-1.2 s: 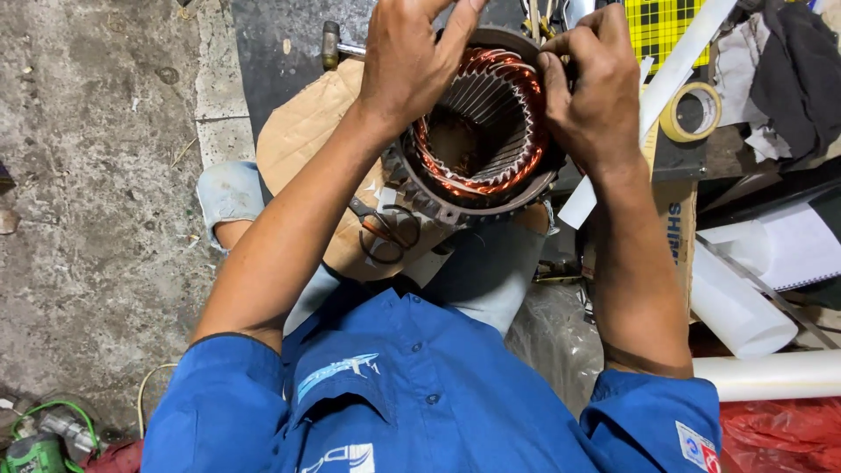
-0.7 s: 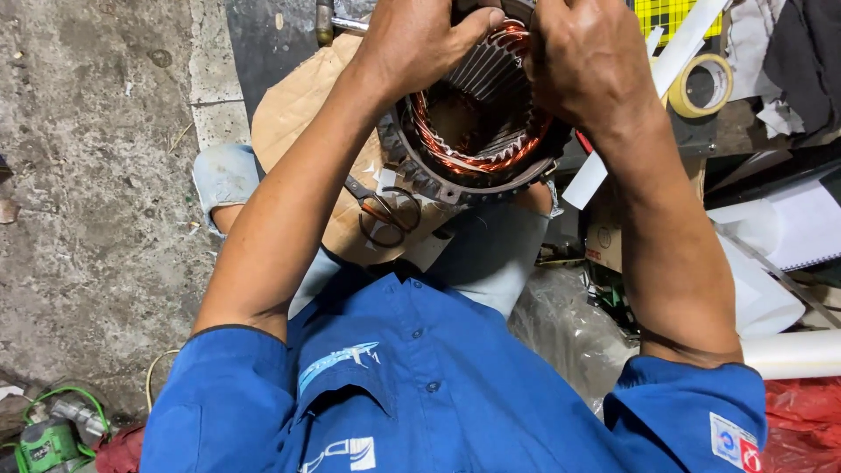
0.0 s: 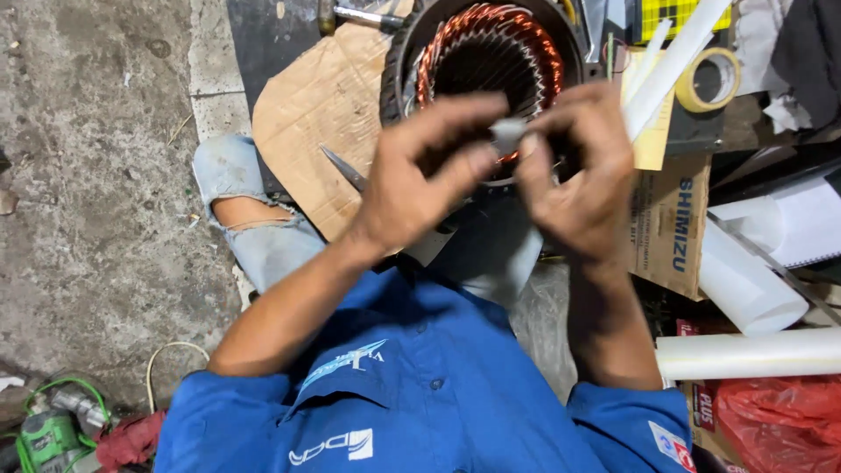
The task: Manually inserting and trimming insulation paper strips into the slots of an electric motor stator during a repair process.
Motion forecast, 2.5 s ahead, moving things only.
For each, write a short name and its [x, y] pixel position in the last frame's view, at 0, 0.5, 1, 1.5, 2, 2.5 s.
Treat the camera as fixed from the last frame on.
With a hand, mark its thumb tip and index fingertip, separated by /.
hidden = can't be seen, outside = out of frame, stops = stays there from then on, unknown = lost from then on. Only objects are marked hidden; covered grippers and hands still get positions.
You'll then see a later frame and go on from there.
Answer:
small white insulation paper piece: [507, 133] [322, 173] [314, 172] [305, 173] [325, 177] [327, 177]
orange-handled scissors: [357, 180] [360, 196] [369, 206] [375, 244] [358, 238] [360, 237]
left hand: [488, 150]/[496, 112] [326, 174]/[322, 160] [321, 176]/[309, 165] [315, 177]/[302, 168] [332, 183]/[320, 173] [338, 186]/[328, 176]
right hand: [531, 136]/[536, 133] [379, 226]/[381, 199] [382, 237]/[391, 215] [373, 266]/[391, 243] [359, 258]/[391, 250] [360, 259]/[397, 253]

